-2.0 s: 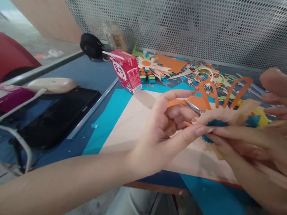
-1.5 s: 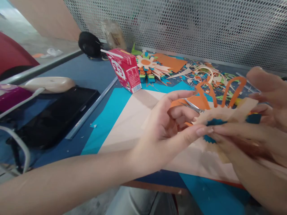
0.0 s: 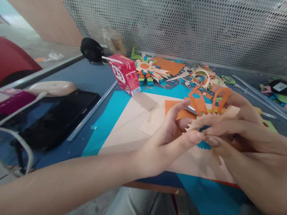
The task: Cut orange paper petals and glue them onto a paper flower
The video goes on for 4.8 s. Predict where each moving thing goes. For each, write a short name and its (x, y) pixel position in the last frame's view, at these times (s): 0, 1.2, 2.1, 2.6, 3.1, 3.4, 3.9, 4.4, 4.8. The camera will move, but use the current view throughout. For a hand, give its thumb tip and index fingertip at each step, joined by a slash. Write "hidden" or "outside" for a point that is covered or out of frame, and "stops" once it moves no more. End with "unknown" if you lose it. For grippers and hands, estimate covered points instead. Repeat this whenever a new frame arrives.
paper flower with blue center and orange petals: (205, 128) (204, 132) (231, 106) (210, 114) (208, 113) (208, 114) (207, 115) (191, 117) (189, 118)
left hand: (205, 131)/(196, 98) (208, 128)/(204, 105) (166, 78)/(181, 104) (168, 84)/(179, 107) (193, 132)/(197, 128) (199, 146)/(198, 140) (201, 139)/(200, 137) (192, 115)/(185, 100) (193, 112)/(186, 91)
right hand: (205, 131)/(207, 138) (197, 132)/(208, 145) (237, 101)/outside (213, 107)/(235, 81) (212, 109)/(228, 86) (210, 109)/(228, 89) (210, 109)/(228, 87) (195, 113)/(202, 93) (195, 113)/(200, 93)

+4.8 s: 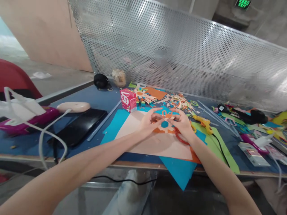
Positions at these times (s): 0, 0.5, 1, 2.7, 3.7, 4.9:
paper flower with blue center and orange petals: (165, 124) (165, 124) (164, 123) (159, 108) stops
yellow hot glue gun: (204, 123) (204, 123) (204, 123) (209, 108) (179, 110) (180, 110)
left hand: (166, 120)/(163, 110) (165, 120)/(162, 109) (164, 118)/(159, 108) (157, 113)/(152, 108) stops
right hand: (167, 120)/(170, 111) (167, 120)/(170, 112) (167, 118)/(169, 111) (199, 111)/(216, 109) (180, 117)/(184, 110) (181, 117)/(183, 112)

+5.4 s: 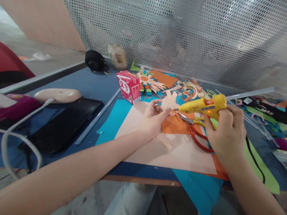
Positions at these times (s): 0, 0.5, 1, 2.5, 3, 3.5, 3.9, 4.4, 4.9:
paper flower with blue center and orange petals: (170, 102) (170, 103) (173, 104) (192, 124) (191, 126) (190, 127) (191, 126) (191, 126) (204, 131)
yellow hot glue gun: (205, 106) (207, 105) (221, 103) (225, 117) stops
left hand: (172, 109)/(162, 103) (173, 109)/(164, 103) (170, 108)/(163, 101) (173, 138)/(173, 134) unknown
right hand: (207, 114)/(212, 112) (207, 114)/(214, 111) (216, 110)/(222, 108) (200, 125)/(198, 128) (200, 129)/(196, 132) (198, 130)/(196, 133) (199, 130)/(197, 132) (199, 131)/(197, 133) (200, 126)/(197, 131)

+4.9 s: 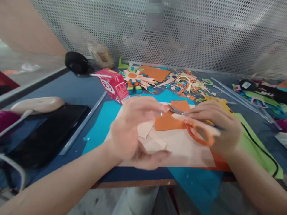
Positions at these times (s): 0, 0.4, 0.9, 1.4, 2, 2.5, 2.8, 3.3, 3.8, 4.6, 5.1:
paper flower with blue center and orange petals: (195, 124) (173, 124) (172, 123) (168, 119) (177, 106) (185, 98) (175, 107) (171, 118) stops
yellow hot glue gun: (219, 102) (219, 102) (219, 102) (219, 102) (219, 102) (219, 102) (219, 102) (219, 102) (216, 101) (197, 92) (187, 96)
peach paper strip: (157, 140) (157, 140) (157, 140) (157, 140) (157, 140) (163, 131) (162, 132) (146, 104) (155, 112) (163, 117) (163, 117)
left hand: (167, 156)/(161, 117) (169, 116)/(160, 85) (174, 115)/(159, 85) (171, 108)/(158, 89) (156, 98)/(149, 81) (163, 146)/(173, 127) (166, 131)/(170, 129) (146, 88)/(144, 85) (155, 101)/(152, 92) (162, 109)/(158, 95) (162, 110)/(155, 94)
right hand: (191, 119)/(188, 124) (171, 128)/(172, 128) (172, 127)/(176, 128) (172, 123)/(181, 123) (181, 108)/(187, 114) (187, 102)/(194, 108) (181, 109)/(185, 114) (186, 108)/(183, 102) (212, 105)/(225, 102) (194, 101)/(204, 93) (193, 104)/(194, 98)

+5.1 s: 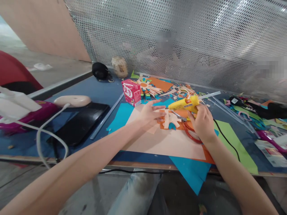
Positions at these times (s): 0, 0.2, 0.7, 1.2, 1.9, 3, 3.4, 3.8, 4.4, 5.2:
paper flower with blue center and orange petals: (173, 120) (173, 120) (173, 120) (173, 120) (170, 118) (179, 102) (180, 110) (180, 116) stops
yellow hot glue gun: (187, 103) (186, 103) (188, 103) (207, 107) (210, 113) stops
peach paper strip: (167, 119) (166, 119) (166, 118) (165, 114) (162, 105) (159, 102) (161, 104) (168, 112) (168, 117) (167, 120)
left hand: (166, 114)/(161, 101) (166, 113)/(162, 101) (166, 112)/(161, 100) (163, 109)/(155, 98) (159, 102)/(150, 91) (156, 100)/(146, 90) (161, 104)/(156, 92) (168, 112)/(164, 92) (171, 116)/(164, 94) (171, 118)/(167, 98)
right hand: (190, 111)/(191, 106) (190, 111)/(191, 106) (192, 111)/(192, 107) (204, 110)/(211, 108) (172, 128)/(171, 122) (185, 99)/(186, 101) (182, 111)/(187, 104) (182, 114)/(185, 102) stops

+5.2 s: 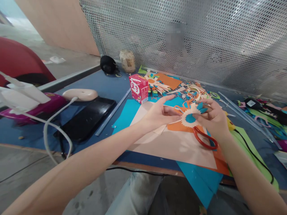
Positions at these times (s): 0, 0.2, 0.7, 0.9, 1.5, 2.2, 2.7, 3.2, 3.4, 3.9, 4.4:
paper flower with blue center and orange petals: (191, 118) (189, 119) (193, 119) (195, 119) (194, 119) (189, 115) (192, 124) (191, 126) (191, 126) (183, 120) (182, 118)
peach paper strip: (176, 121) (174, 122) hidden hidden hidden (177, 94) (174, 167) (173, 141) (172, 132) (171, 100) (171, 100)
left hand: (181, 120)/(176, 97) (181, 120)/(177, 98) (180, 120)/(187, 115) (176, 121)/(186, 117) (177, 123)/(191, 105) (183, 115)/(169, 82) (175, 133)/(182, 140) (177, 131)/(188, 136) (182, 128)/(191, 127) (185, 114)/(174, 88) (184, 111)/(177, 96)
right hand: (193, 115)/(200, 104) (192, 117)/(199, 105) (199, 124)/(197, 128) (204, 128)/(197, 131) (200, 125)/(197, 127) (191, 116)/(196, 113) (196, 131)/(200, 130) (196, 131)/(199, 131) (194, 129)/(196, 129) (185, 121)/(190, 120) (185, 119)/(189, 118)

